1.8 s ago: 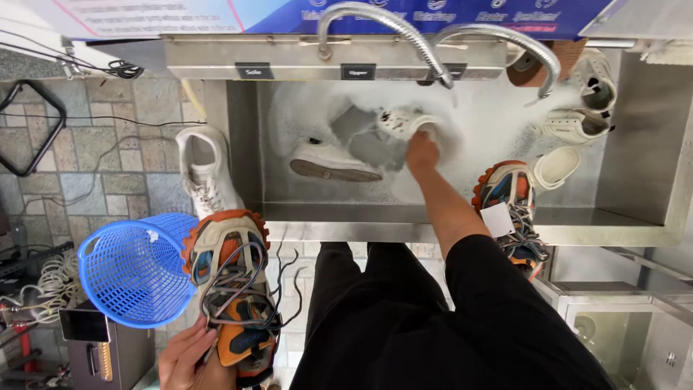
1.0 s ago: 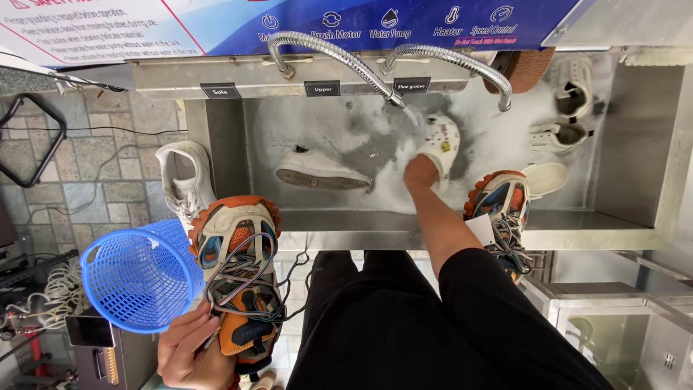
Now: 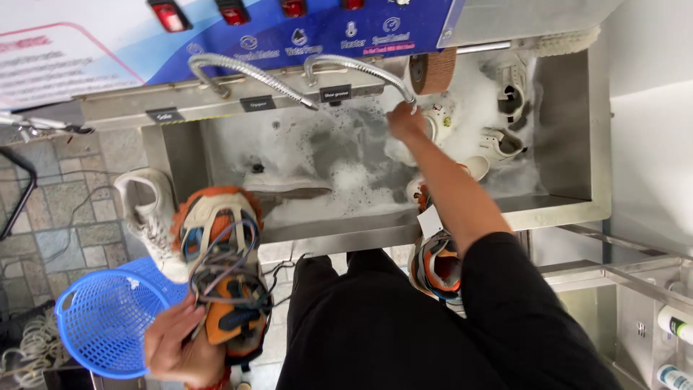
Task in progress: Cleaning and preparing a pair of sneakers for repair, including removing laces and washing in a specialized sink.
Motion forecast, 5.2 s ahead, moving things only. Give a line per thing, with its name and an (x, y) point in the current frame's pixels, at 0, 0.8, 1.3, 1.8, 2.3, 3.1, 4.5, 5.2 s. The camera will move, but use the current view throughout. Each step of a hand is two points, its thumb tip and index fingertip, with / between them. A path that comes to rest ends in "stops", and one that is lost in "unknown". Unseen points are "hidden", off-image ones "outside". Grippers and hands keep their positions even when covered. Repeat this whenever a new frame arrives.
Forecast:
orange, blue and cream sneaker: (225, 271) (178, 319) (163, 346) (158, 342) (164, 332) (104, 383) (181, 326) (221, 288)
white lace-up sneaker: (290, 186) (274, 193) (281, 198) (324, 184) (343, 175) (453, 166) stops
white lace-up sneaker: (152, 222) (152, 222) (152, 222) (152, 222) (152, 222) (175, 232) (439, 160) (377, 161)
left hand: (221, 303)/(200, 311) (170, 350)/(151, 369) (159, 381)/outside (161, 376)/outside (165, 368)/(145, 388) outside outside/(144, 384) (209, 320)/(190, 337)
right hand: (391, 112)/(403, 109) (305, 202)/(302, 169) (299, 208)/(303, 179) (344, 190)/(337, 187) (358, 184)/(355, 180) (190, 230)/(178, 200) (412, 165)/(419, 157) outside

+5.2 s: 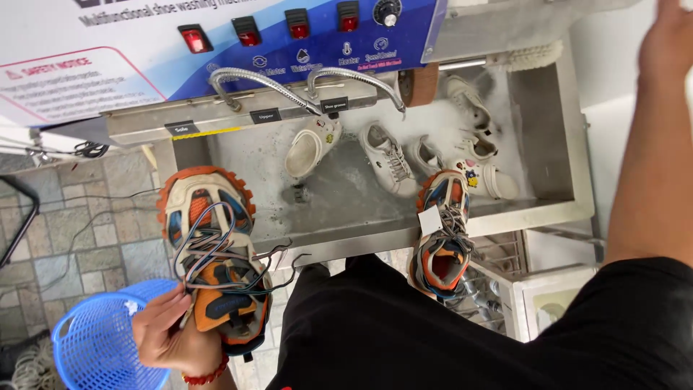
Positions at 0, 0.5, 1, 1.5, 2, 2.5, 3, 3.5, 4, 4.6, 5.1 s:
orange, blue and cream sneaker: (214, 258) (223, 247) (208, 251) (230, 268) (289, 281) (274, 301) (297, 299) (275, 289) (268, 285) (264, 286) (260, 289)
left hand: (203, 287)/(186, 300) (211, 273)/(197, 282) (195, 273)/(178, 281) (211, 285)/(202, 289) (270, 305)/(269, 315) (280, 334)/(272, 344) (278, 323)/(279, 334) (255, 312)/(256, 326) (259, 312)/(256, 324) (241, 311)/(236, 325) (245, 319)/(239, 330)
right hand: (653, 7)/outside (557, 74)/(568, 63) (453, 234)/(463, 224) (447, 249)/(473, 237) (314, 313)/(314, 302) (278, 340)/(254, 335) (333, 212)/(326, 216) (312, 325)/(278, 308) (279, 308)/(253, 309) (328, 296)/(319, 273) (291, 360)/(290, 352)

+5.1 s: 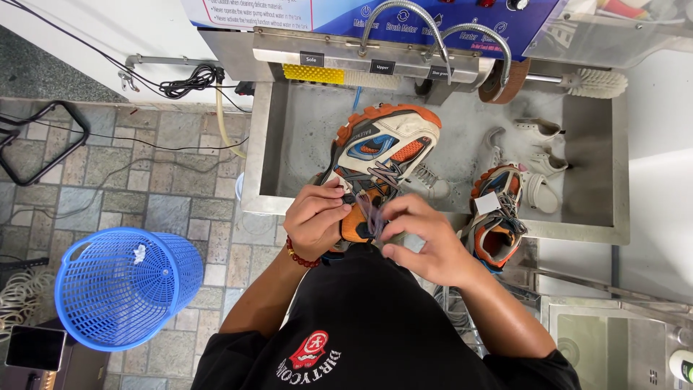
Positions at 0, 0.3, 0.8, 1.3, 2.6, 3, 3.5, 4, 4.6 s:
orange, blue and cream sneaker: (379, 171) (383, 173) (376, 175) (381, 175) (371, 174) (364, 178) (382, 184) (362, 181) (377, 187)
left hand: (353, 199)/(350, 203) (360, 207)/(352, 209) (351, 202)/(347, 205) (357, 208)/(354, 212) (347, 199)/(346, 204) (328, 188)/(326, 194) (344, 193)/(340, 197) (327, 188)/(321, 193) (334, 197)/(327, 201)
right hand: (389, 243)/(393, 233) (385, 226)/(394, 200) (441, 178)/(443, 177) (422, 208)/(434, 188) (389, 194)/(393, 192) (464, 170)/(464, 181) (485, 190)/(488, 167) (532, 148)/(526, 162) (476, 185)/(455, 201)

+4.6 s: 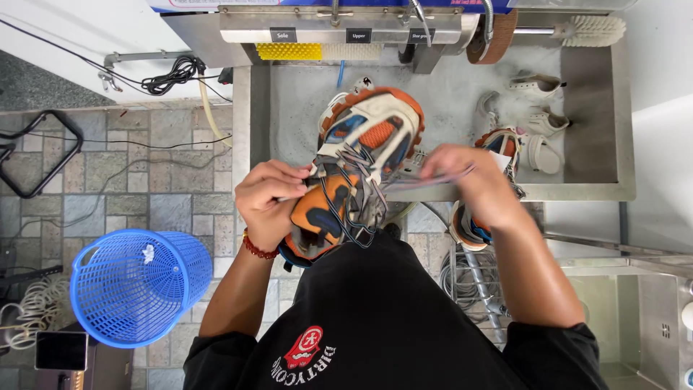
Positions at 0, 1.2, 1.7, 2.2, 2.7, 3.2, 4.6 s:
orange, blue and cream sneaker: (355, 171) (359, 185) (349, 170) (346, 171) (346, 173) (341, 181) (371, 177)
left hand: (313, 187)/(304, 192) (319, 195)/(313, 201) (320, 189)/(318, 197) (314, 191)/(312, 201) (324, 198)/(324, 207) (320, 199)/(321, 206) (354, 208)/(353, 214)
right hand: (456, 156)/(438, 175) (396, 224)/(394, 217) (391, 206)/(378, 195) (385, 211)/(381, 198) (373, 198)/(378, 188) (412, 184)/(414, 178) (388, 191)/(410, 134)

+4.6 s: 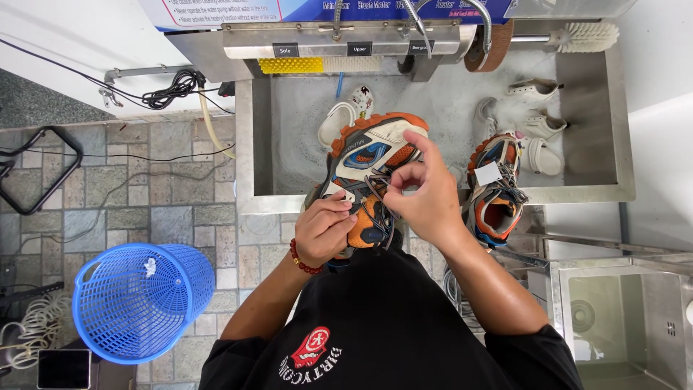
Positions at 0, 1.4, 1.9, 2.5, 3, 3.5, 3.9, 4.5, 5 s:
orange, blue and cream sneaker: (370, 179) (361, 173) (395, 181) (405, 172) (379, 195) (376, 194) (378, 193) (377, 192) (368, 200)
left hand: (355, 210)/(354, 216) (347, 207)/(343, 202) (379, 185)/(371, 175) (379, 185)/(378, 185) (355, 190)/(357, 198) (356, 187)/(347, 173) (366, 185)/(361, 184) (313, 223)/(311, 224) (322, 238)/(318, 234)
right hand: (388, 192)/(407, 136) (399, 178)/(398, 178) (423, 170)/(425, 169) (411, 191)/(408, 153) (397, 192)/(389, 175) (396, 191)/(389, 174) (397, 189)/(391, 171) (399, 191)/(394, 175) (381, 201)/(374, 183)

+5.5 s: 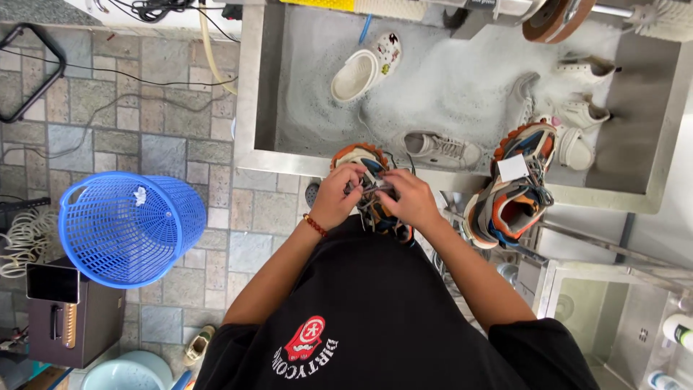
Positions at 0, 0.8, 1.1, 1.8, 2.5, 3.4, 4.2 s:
left hand: (361, 187)/(354, 185) (369, 174)/(364, 168) stops
right hand: (379, 190)/(383, 175) (387, 166)/(381, 150) (377, 169)/(378, 149) (374, 169)/(380, 170) (377, 167)/(372, 154) (382, 165)/(380, 163) (378, 173)/(381, 172)

